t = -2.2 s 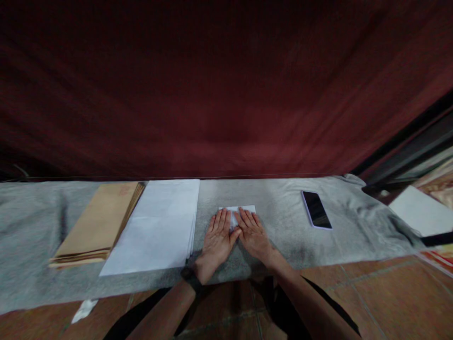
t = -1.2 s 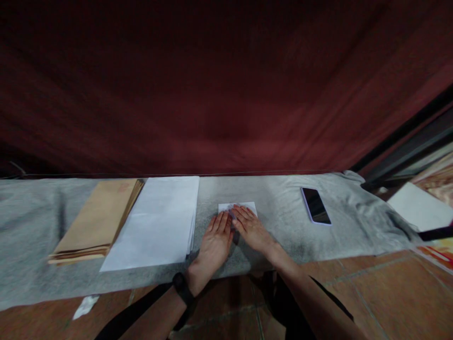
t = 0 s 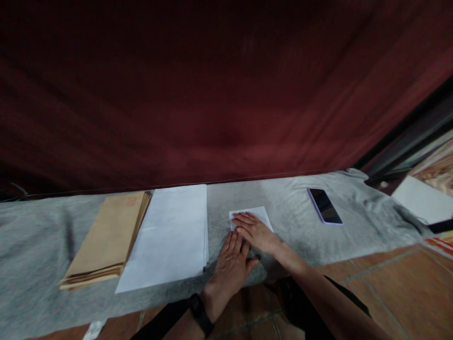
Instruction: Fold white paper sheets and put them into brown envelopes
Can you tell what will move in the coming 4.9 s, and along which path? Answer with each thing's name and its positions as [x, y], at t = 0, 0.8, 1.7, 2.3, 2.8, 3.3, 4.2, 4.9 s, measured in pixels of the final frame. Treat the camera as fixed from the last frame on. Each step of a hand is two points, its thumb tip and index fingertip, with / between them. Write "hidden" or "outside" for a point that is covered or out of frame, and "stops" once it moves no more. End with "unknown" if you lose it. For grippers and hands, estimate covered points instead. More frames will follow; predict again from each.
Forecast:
left hand: [257, 261]/[249, 240] [251, 257]/[251, 238] [255, 251]/[252, 227] [259, 250]/[249, 227] [257, 254]/[243, 228] [244, 233]/[245, 228] [250, 232]/[243, 213] [249, 231]/[243, 214]
right hand: [238, 230]/[231, 222] [246, 227]/[240, 215] [246, 228]/[240, 215] [247, 227]/[240, 215] [250, 225]/[245, 213] [260, 224]/[255, 211] [262, 232]/[255, 218] [258, 233]/[251, 220]

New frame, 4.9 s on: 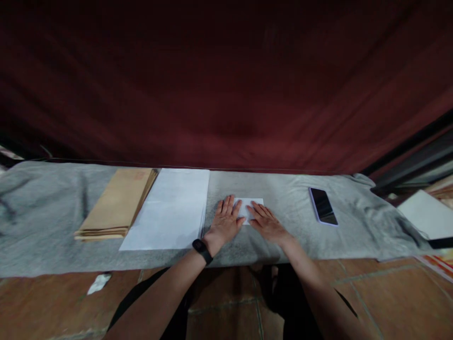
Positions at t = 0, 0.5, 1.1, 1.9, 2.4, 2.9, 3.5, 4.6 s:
folded white paper sheet: [246, 211] [245, 210] [244, 210] [245, 210] [245, 211] [246, 210] [247, 211] [248, 193]
left hand: [243, 218]/[241, 202] [236, 224]/[235, 204] [232, 222]/[236, 209] [229, 216]/[233, 215] [225, 210]/[234, 206] [233, 212]/[237, 203] [236, 217]/[237, 201] [231, 203]/[237, 199]
right hand: [252, 222]/[247, 209] [255, 225]/[251, 208] [255, 226]/[251, 209] [258, 216]/[251, 210] [256, 224]/[252, 211] [239, 218]/[238, 203] [257, 207]/[250, 195] [263, 201]/[257, 200]

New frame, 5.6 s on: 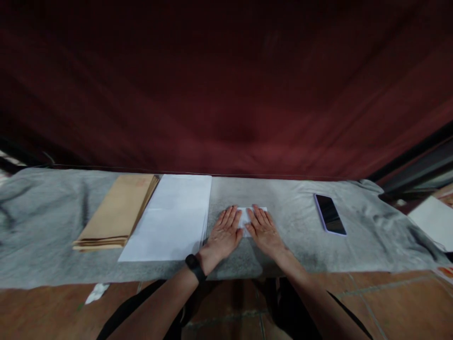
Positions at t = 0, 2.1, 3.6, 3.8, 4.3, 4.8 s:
brown envelope: [120, 207] hidden [176, 207] stops

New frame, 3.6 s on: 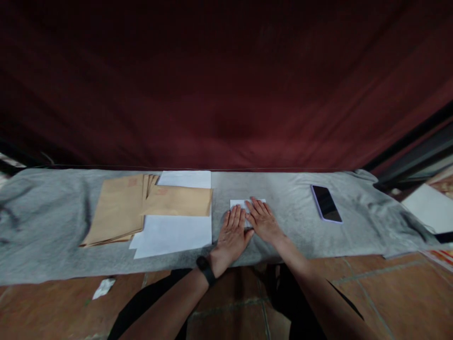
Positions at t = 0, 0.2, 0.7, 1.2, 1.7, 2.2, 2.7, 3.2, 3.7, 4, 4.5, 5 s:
left hand: [250, 231]/[244, 212] [248, 230]/[245, 212] [250, 232]/[247, 216] [244, 228]/[240, 210] [242, 226]/[239, 208] [241, 226]/[239, 208] [240, 226]/[240, 209] [240, 226]/[243, 211] [250, 238]/[243, 216] [249, 245]/[240, 221] [248, 220]/[243, 205] [246, 225]/[246, 210]
right hand: [249, 217]/[246, 204] [253, 216]/[251, 203] [249, 216]/[246, 203] [255, 215]/[255, 202] [262, 206]/[258, 198] [264, 210]/[256, 204] [267, 206]/[262, 200] [247, 218]/[247, 204] [251, 218]/[249, 204] [253, 218]/[251, 203] [253, 218]/[252, 204] [262, 219]/[263, 205]

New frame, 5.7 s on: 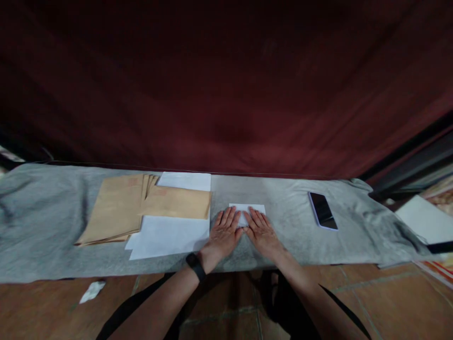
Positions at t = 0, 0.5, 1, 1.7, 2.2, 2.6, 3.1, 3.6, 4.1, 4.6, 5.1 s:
folded white paper sheet: [247, 217] [246, 218] [246, 214] [246, 216] [243, 217] [244, 217] [248, 215] [248, 214] [261, 207] stops
brown envelope: [177, 202] [177, 202] [177, 202] [177, 202] [177, 202] [177, 202] [177, 202] [176, 202] [209, 202] [216, 210] [221, 216]
left hand: [240, 229]/[240, 214] [235, 232]/[233, 217] [231, 222]/[235, 222] [229, 215]/[233, 199] [236, 221]/[242, 209] [234, 222]/[241, 209] [228, 221]/[236, 209] [208, 211]/[206, 208] [230, 224]/[234, 221] [223, 231]/[226, 196] [227, 237]/[235, 202]
right hand: [244, 230]/[244, 214] [248, 231]/[250, 213] [262, 226]/[253, 216] [262, 211]/[263, 201] [244, 224]/[242, 211] [248, 223]/[246, 210] [259, 221]/[260, 208] [256, 215]/[252, 206] [234, 210]/[229, 207] [242, 214]/[237, 210] [244, 221]/[239, 216]

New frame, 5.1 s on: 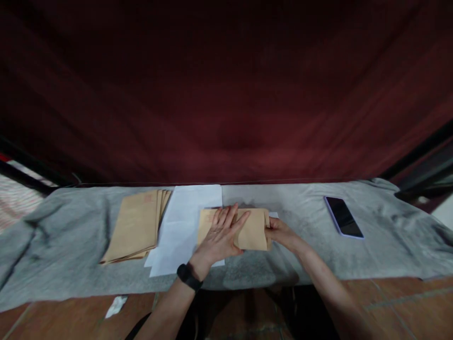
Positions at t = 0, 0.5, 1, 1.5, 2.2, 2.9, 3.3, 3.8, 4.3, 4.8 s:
folded white paper sheet: [273, 216] [273, 216] [273, 216] [273, 216] [273, 216] [262, 226] [269, 209] [265, 216] [264, 217] [262, 222]
brown envelope: [234, 229] [231, 227] [231, 224] [235, 228] [220, 227] [204, 226] [204, 223] [204, 221] [209, 221] [224, 224]
left hand: [241, 250]/[246, 213] [239, 244]/[245, 212] [239, 239]/[244, 209] [242, 243]/[253, 216] [227, 243]/[232, 209] [209, 244]/[212, 209] [210, 243]/[212, 208] [211, 238]/[214, 205] [216, 238]/[219, 205] [231, 243]/[236, 208]
right hand: [257, 233]/[251, 227] [260, 222]/[257, 215] [264, 216]/[258, 216] [257, 232]/[250, 224] [261, 215]/[254, 215] [269, 225]/[274, 224] [277, 207]/[279, 209] [271, 211]/[276, 216] [271, 212]/[271, 213] [264, 217]/[265, 217]

